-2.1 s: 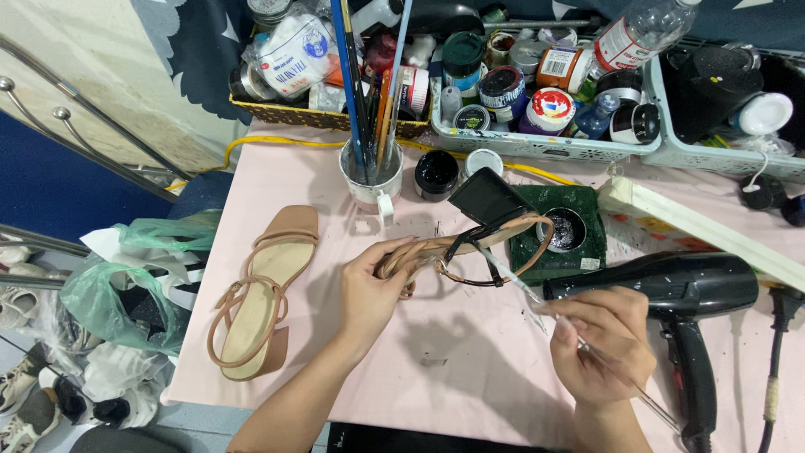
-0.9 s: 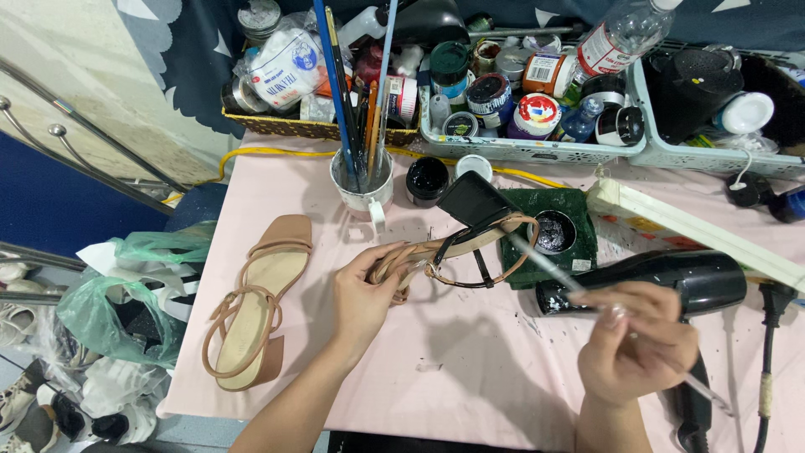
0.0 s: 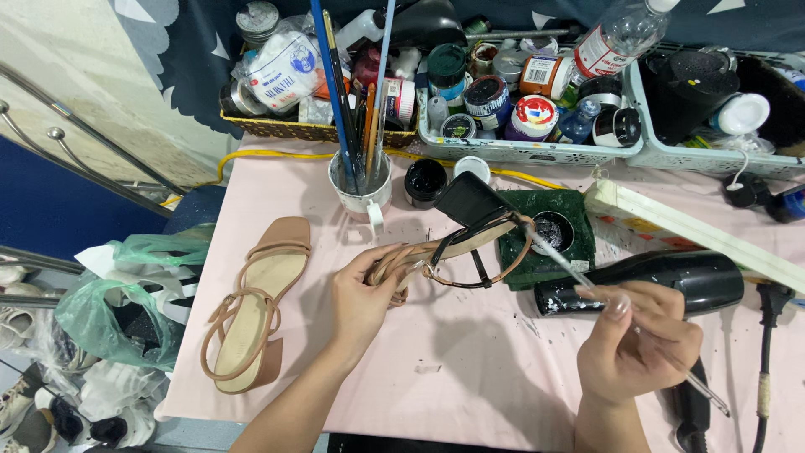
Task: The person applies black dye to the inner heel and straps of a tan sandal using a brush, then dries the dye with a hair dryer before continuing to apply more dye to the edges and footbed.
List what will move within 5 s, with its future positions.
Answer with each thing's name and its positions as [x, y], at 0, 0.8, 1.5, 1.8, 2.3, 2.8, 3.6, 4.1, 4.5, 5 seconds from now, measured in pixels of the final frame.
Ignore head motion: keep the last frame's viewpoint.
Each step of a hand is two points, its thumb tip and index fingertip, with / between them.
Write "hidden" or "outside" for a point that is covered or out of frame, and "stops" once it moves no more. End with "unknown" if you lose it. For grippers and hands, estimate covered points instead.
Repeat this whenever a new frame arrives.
tan sandal with black-dyed heel: [447, 242] [448, 243] [447, 244] [446, 243] [445, 242] [449, 245] [448, 245] [443, 256] [444, 269] [452, 282]
clear-handled paintbrush: [614, 307] [644, 300] [625, 307] [595, 326] [629, 314] [638, 318] [677, 305] [685, 303] [681, 265] [629, 273]
left hand: [403, 270]/[399, 246] [390, 271]/[391, 241] [386, 272]/[389, 243] [387, 272]/[388, 241] [389, 269]/[387, 239] [398, 271]/[395, 242] [399, 270]/[396, 245] [419, 273]/[414, 256] [429, 274]/[424, 273] [444, 292]/[435, 281]
right hand: [612, 289]/[635, 302] [645, 277]/[663, 291] [617, 292]/[635, 299] [585, 308]/[607, 314] [626, 289]/[643, 298] [644, 296]/[653, 307] [686, 288]/[702, 300] [681, 289]/[703, 305] [678, 259]/[702, 271] [617, 264]/[643, 263]

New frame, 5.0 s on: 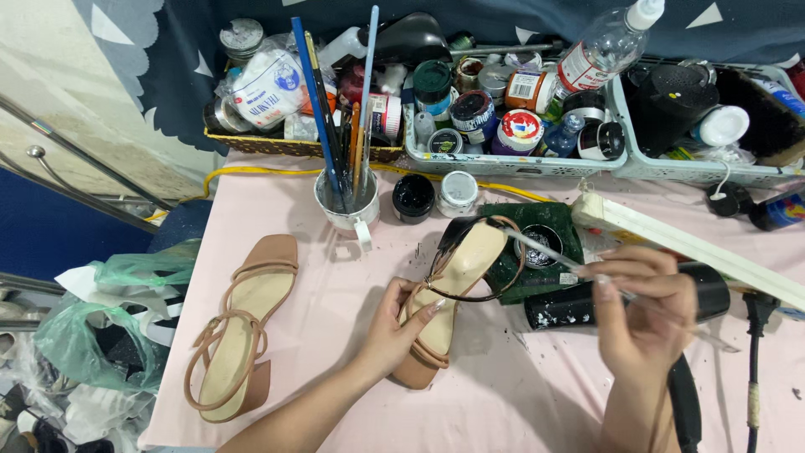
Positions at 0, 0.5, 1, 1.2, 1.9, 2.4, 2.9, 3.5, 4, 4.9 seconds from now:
clear-handled paintbrush: [616, 287] [599, 275] [577, 283] [589, 285] [608, 294] [609, 297] [625, 316] [620, 317] [620, 300] [637, 308]
right hand: [604, 278]/[629, 278] [585, 262]/[610, 266] [560, 270]/[578, 273] [577, 267]/[598, 277] [595, 271]/[615, 285] [598, 272]/[610, 287] [609, 285]/[624, 301] [603, 289]/[620, 300] [609, 276]/[629, 293] [632, 289]/[648, 299]

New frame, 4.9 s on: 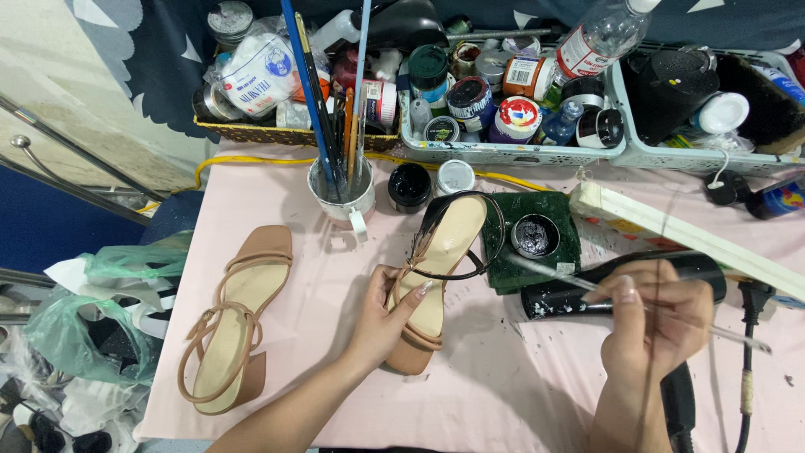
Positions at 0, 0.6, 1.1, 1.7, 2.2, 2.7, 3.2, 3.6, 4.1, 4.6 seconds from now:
clear-handled paintbrush: [631, 299] [653, 283] [678, 276] [639, 253] [641, 219] [586, 259] [574, 275] [544, 245] [512, 278] [497, 322]
right hand: [627, 280]/[643, 291] [656, 262]/[671, 277] [686, 274]/[686, 268] [652, 253]/[653, 264] [676, 220]/[658, 228] [590, 252]/[588, 259] [572, 269]/[577, 271] [537, 250]/[540, 246] [508, 302]/[505, 280] [578, 311]/[590, 291]

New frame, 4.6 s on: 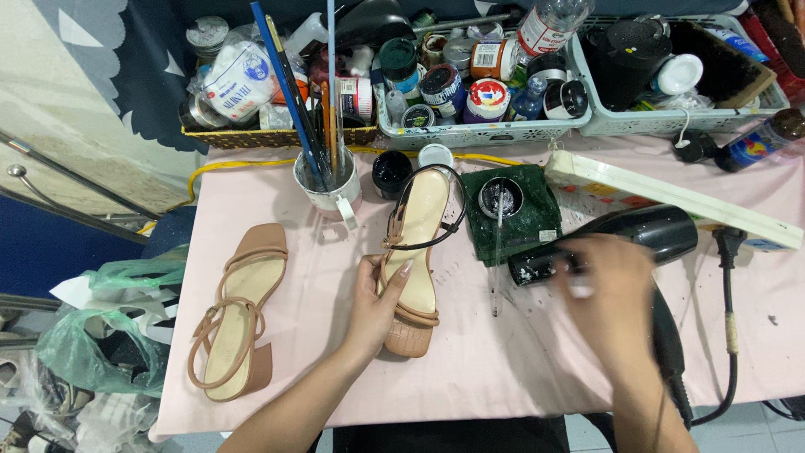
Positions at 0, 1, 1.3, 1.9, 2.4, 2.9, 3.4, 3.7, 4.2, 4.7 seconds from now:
tan sandal with black-dyed heel: [413, 259] [411, 228] [409, 228] [414, 238] [410, 236] [409, 231] [405, 231] [406, 233] [410, 233] [414, 237]
black hair dryer: [635, 234] [686, 204] [674, 210] [648, 237] [637, 233] [658, 221] [658, 222] [658, 229] [661, 232] [664, 247]
left hand: [406, 266]/[397, 262] [389, 264]/[379, 248] [391, 265]/[381, 249] [399, 269]/[388, 254] [394, 269]/[381, 253] [385, 268]/[372, 251] [386, 267]/[371, 252] [387, 268]/[374, 254] stops
right hand: [563, 269]/[571, 249] [676, 279]/[706, 269] [657, 275]/[690, 263] [646, 280]/[686, 237] [648, 274]/[673, 231] [653, 267]/[677, 253] [657, 260]/[675, 250] [645, 261]/[672, 246] [662, 263]/[694, 242] [676, 274]/[706, 258]

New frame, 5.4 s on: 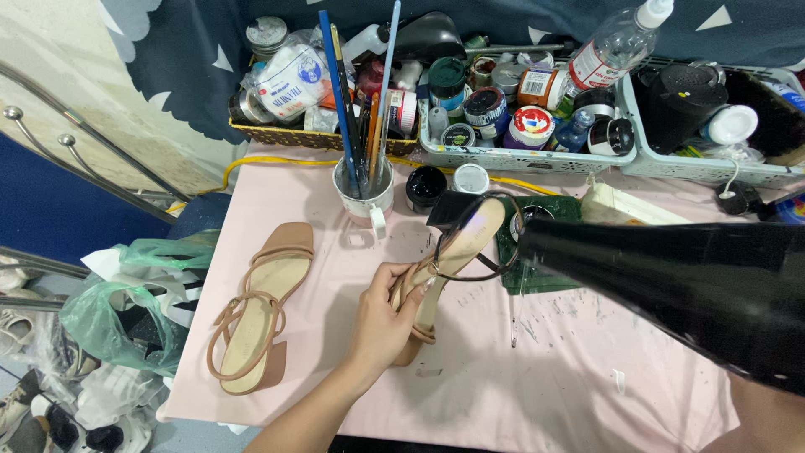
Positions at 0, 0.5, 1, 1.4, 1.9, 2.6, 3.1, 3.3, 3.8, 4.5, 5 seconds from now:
tan sandal with black-dyed heel: [443, 267] [446, 273] [450, 276] [448, 276] stops
black hair dryer: [711, 289] [711, 284] [715, 270] [709, 257] [714, 242] [713, 233] [712, 236] [713, 233] [712, 182] [722, 192] [719, 216]
left hand: [423, 287]/[414, 270] [430, 290]/[423, 277] [435, 292]/[427, 281] [434, 291]/[427, 279] [435, 291]/[428, 278] [435, 293]/[424, 279] [433, 293]/[423, 280] [434, 293]/[424, 280] [442, 296]/[434, 281] [437, 294]/[429, 280] [434, 295]/[426, 284]
right hand: [716, 319]/[748, 311] [718, 317]/[748, 309] [709, 311]/[738, 302] [695, 297]/[733, 285] [711, 303]/[739, 304] [712, 306]/[739, 301] [724, 316]/[738, 314] [720, 315]/[742, 316] [690, 263]/[729, 239] [718, 279]/[739, 278] [725, 301]/[738, 305]

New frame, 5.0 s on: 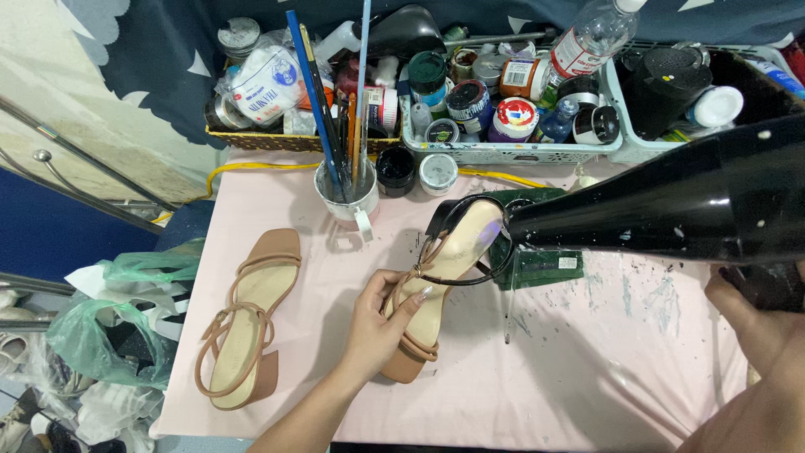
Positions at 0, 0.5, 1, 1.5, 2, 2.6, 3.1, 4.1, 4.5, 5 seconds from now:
black hair dryer: [704, 199] [702, 221] [699, 247] [694, 257] [688, 252] [701, 245] [713, 249] [629, 267] [633, 249] [645, 256]
left hand: [421, 295]/[414, 284] [420, 292]/[411, 280] [415, 287]/[405, 274] [428, 297]/[418, 283] [425, 291]/[414, 281] [426, 296]/[417, 282] [421, 290]/[418, 283] [420, 283]/[413, 277] [418, 286]/[412, 277] [411, 281]/[406, 274]
right hand: [713, 284]/[727, 287] [720, 304]/[727, 302] [706, 283]/[734, 272] [685, 288]/[736, 265] [671, 301]/[738, 263] [710, 308]/[750, 274] [720, 291]/[733, 291] [629, 328]/[650, 319] [632, 309]/[659, 306] [509, 300]/[479, 274]

